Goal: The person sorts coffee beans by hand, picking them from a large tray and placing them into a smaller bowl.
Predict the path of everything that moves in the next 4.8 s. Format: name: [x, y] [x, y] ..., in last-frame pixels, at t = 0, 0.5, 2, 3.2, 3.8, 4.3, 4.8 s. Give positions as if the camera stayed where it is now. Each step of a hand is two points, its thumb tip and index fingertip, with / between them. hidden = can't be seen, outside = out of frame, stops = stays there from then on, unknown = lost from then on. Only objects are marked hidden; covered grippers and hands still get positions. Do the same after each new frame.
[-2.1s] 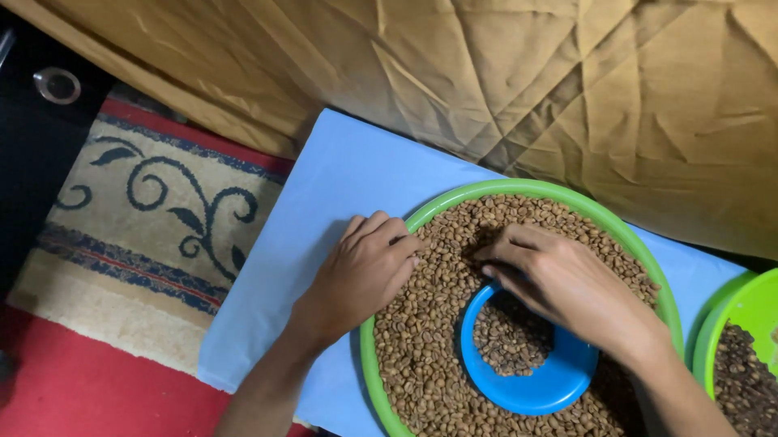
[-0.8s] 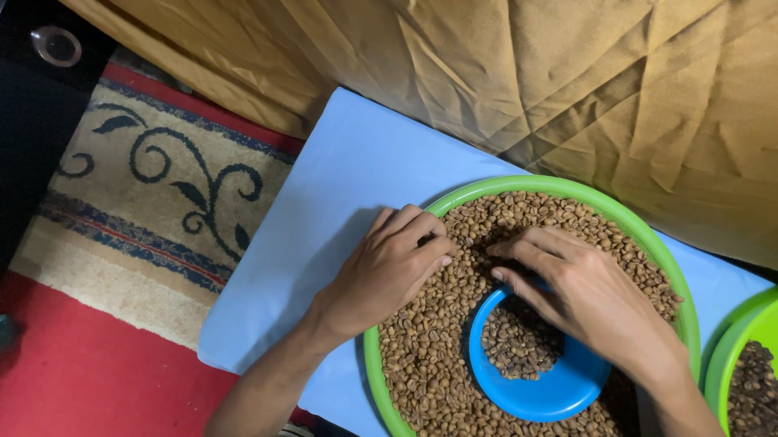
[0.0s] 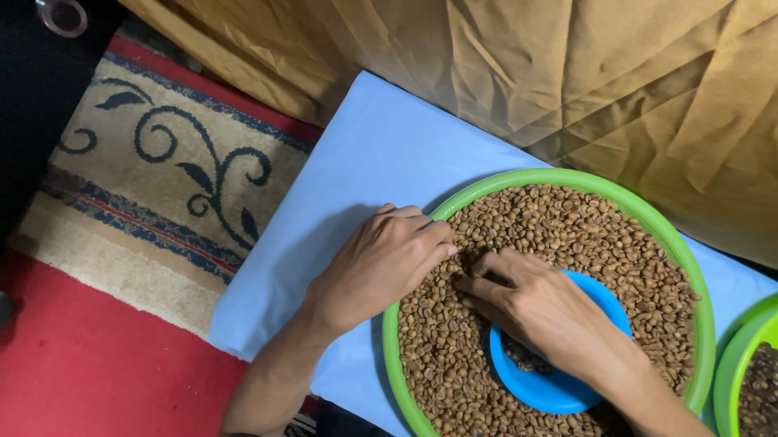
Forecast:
left hand: [444, 245]/[441, 246] [435, 247]/[451, 237] [443, 249]/[443, 253] [481, 258]/[486, 252] [555, 319]/[549, 311] [568, 331]/[568, 313] [568, 336]/[564, 319]
right hand: [476, 305]/[461, 282] [461, 332]/[462, 312] [463, 334]/[453, 314] [434, 316]/[427, 297] [573, 348]/[572, 329] [624, 377]/[620, 353] [660, 365]/[649, 345]

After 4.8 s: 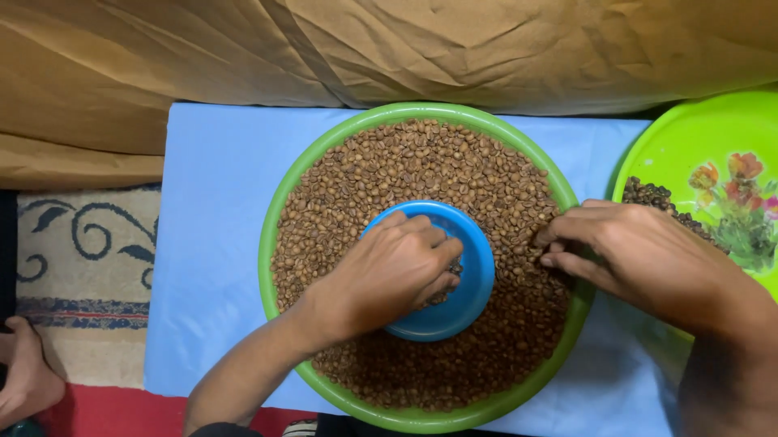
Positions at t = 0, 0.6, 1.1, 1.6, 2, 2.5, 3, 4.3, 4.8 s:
left hand: [450, 277]/[441, 262] [458, 286]/[456, 267] [459, 286]/[455, 269] [460, 291]/[456, 273] [459, 291]/[460, 276] [460, 298]/[464, 282] [482, 300]/[473, 295] [497, 300]/[494, 290] [486, 299]/[478, 289]
right hand: [557, 266]/[550, 249] [561, 285]/[555, 277] [548, 314]/[544, 296] [537, 307]/[535, 301] [531, 307]/[521, 296] [528, 303]/[522, 290] [560, 284]/[551, 274] [552, 315]/[544, 296] [551, 307]/[556, 300]

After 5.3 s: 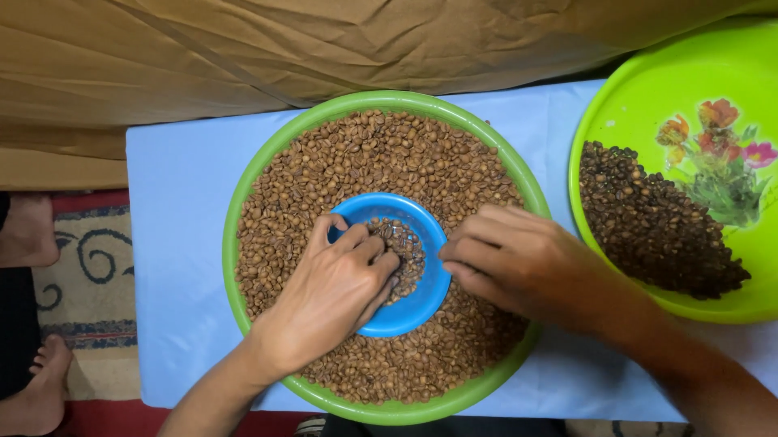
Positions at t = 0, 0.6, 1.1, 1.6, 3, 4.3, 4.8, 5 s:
left hand: [385, 279]/[379, 273] [395, 262]/[391, 246] [414, 266]/[412, 245] [426, 269]/[424, 255] [452, 263]/[463, 259] [373, 285]/[369, 262] [418, 296]/[417, 270] [431, 293]/[428, 272]
right hand: [454, 271]/[449, 260] [500, 260]/[502, 245] [484, 263]/[493, 253] [523, 242]/[519, 222] [542, 241]/[540, 223] [420, 293]/[415, 272] [539, 288]/[532, 267] [522, 285]/[521, 264]

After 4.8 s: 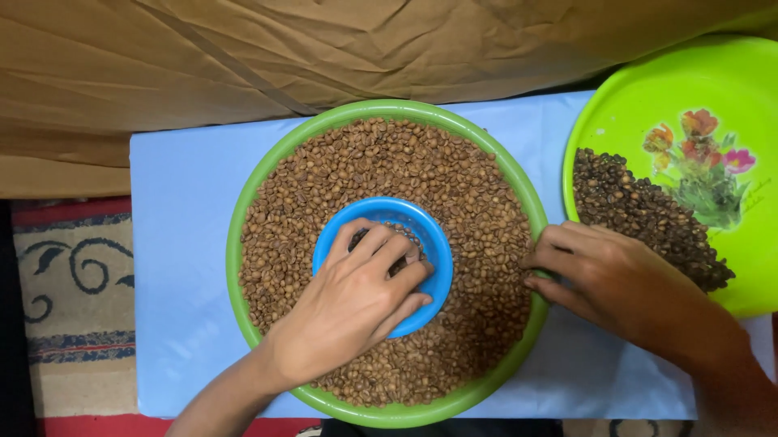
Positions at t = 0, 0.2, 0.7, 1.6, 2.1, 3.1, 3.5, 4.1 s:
pinch of coffee beans: hidden hidden hidden [533, 230] [552, 229] [569, 225] [518, 237] hidden
left hand: [424, 299]/[423, 274] [437, 296]/[433, 276] [447, 290]/[437, 270] [445, 248]/[440, 242] [461, 247]/[448, 245] [500, 260]/[490, 260] [385, 278]/[378, 275] [382, 287]/[373, 257]
right hand: [541, 291]/[533, 270] [525, 289]/[523, 268] [509, 286]/[519, 275] [544, 245]/[562, 238] [560, 249]/[570, 239] [577, 247]/[587, 234] [530, 259]/[527, 238] [510, 219]/[501, 198]

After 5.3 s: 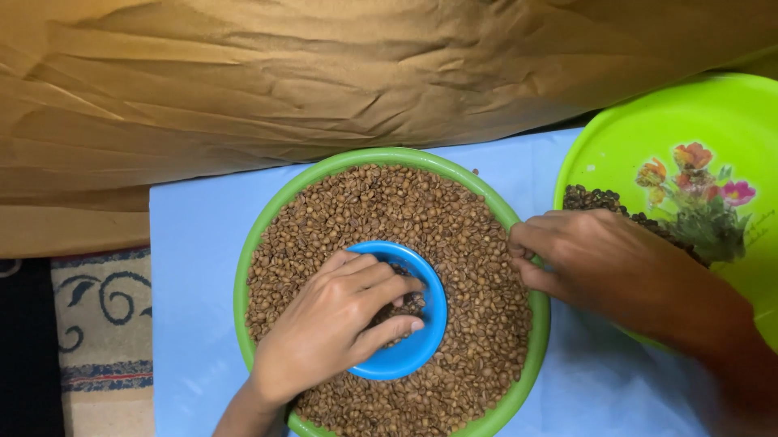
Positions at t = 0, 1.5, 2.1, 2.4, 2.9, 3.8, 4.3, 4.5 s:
left hand: [417, 329]/[417, 296] [491, 278]/[485, 272] [486, 304]/[485, 291] [467, 314]/[470, 302] [384, 333]/[378, 331] [418, 348]/[410, 340] [426, 297]/[412, 279] [431, 276]/[413, 257]
right hand: [531, 283]/[538, 266] [578, 305]/[583, 291] [582, 303]/[586, 291] [572, 302]/[573, 291] [465, 310]/[466, 295] [509, 289]/[513, 277] [496, 268]/[483, 254] [490, 267]/[485, 258]

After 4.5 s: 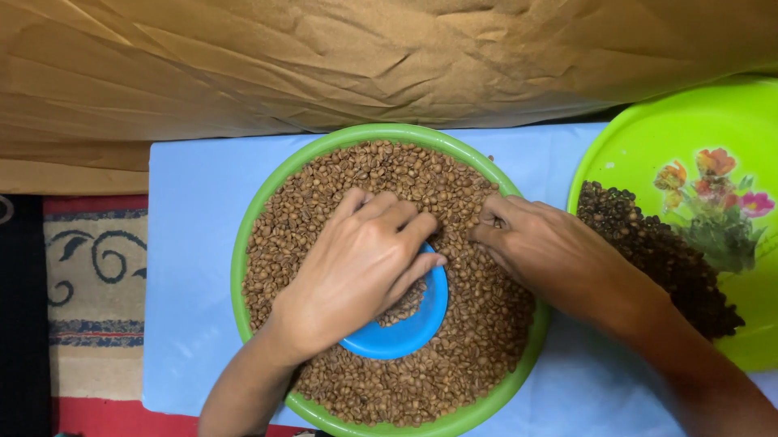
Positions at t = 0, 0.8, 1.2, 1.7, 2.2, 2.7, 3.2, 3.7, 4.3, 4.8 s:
left hand: [437, 256]/[419, 235] [414, 251]/[407, 240] [425, 252]/[412, 241] [432, 244]/[428, 228] [446, 252]/[433, 243] [450, 237]/[440, 241] [371, 293]/[363, 292] [368, 298]/[359, 273] [394, 298]/[386, 269] [452, 312]/[454, 267]
right hand: [494, 252]/[489, 242] [489, 258]/[484, 231] [498, 258]/[487, 236] [528, 245]/[521, 231] [536, 247]/[554, 243] [546, 247]/[561, 242] [481, 266]/[472, 250] [491, 247]/[469, 219] [481, 245]/[485, 236] [536, 247]/[534, 227]

